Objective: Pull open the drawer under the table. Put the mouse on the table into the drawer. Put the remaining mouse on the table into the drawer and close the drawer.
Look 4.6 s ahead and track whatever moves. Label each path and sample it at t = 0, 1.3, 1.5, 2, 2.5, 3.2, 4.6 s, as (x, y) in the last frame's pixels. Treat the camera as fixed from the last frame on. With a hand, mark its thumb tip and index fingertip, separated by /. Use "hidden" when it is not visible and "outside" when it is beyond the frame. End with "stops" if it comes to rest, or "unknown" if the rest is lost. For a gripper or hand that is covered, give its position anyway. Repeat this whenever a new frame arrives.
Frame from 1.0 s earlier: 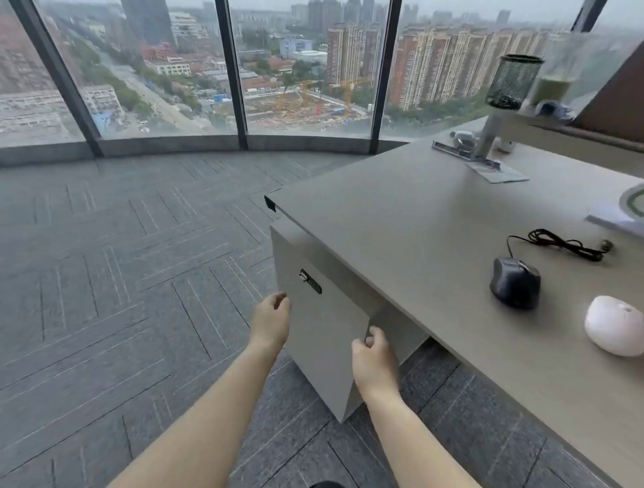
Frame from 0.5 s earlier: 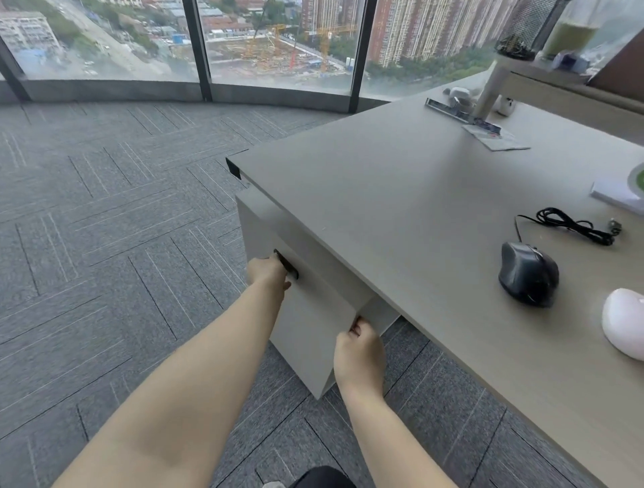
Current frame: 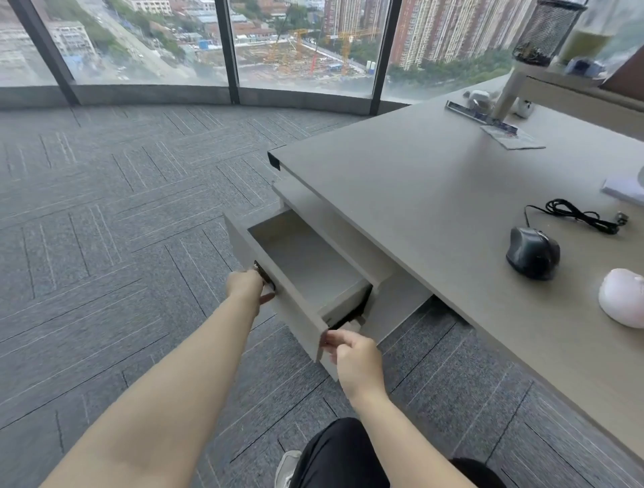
beige cabinet drawer: (299, 272) (253, 303) stops
black and grey wired mouse: (532, 253) (532, 253) (547, 249) (527, 191) (288, 167) (270, 280) hidden
pinkish white wireless mouse: (624, 297) (624, 297) (623, 286) (631, 262) (358, 211) hidden hidden
left hand: (257, 275)/(256, 271) (527, 259)/(513, 224) (573, 268)/(538, 223) (544, 208)/(521, 169) (304, 180)/(285, 147) (277, 285)/(262, 274) outside
right hand: (340, 355)/(317, 338) (607, 288)/(642, 257) (593, 286)/(613, 266) (609, 272)/(624, 245) (344, 219)/(352, 195) (305, 286)/(312, 265) outside

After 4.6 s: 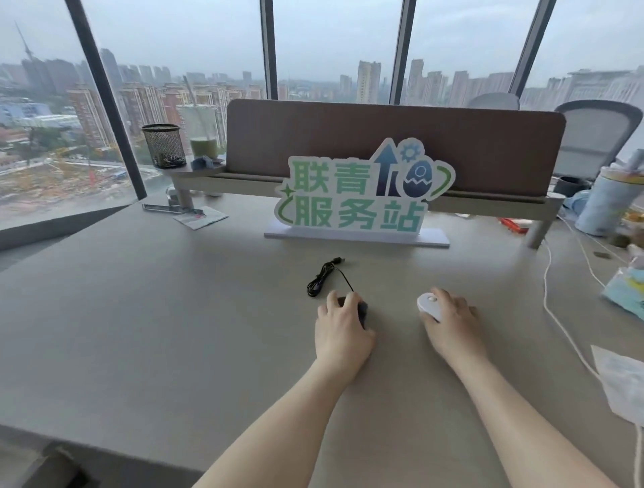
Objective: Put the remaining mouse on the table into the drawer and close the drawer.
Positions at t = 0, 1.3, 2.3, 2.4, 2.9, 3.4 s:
black wired mouse: (354, 310) outside hidden hidden hidden hidden
flat white wireless mouse: (433, 306) outside hidden hidden hidden hidden
left hand: (363, 329)/(361, 308) outside outside outside outside outside
right hand: (426, 314)/(436, 293) outside outside outside outside outside

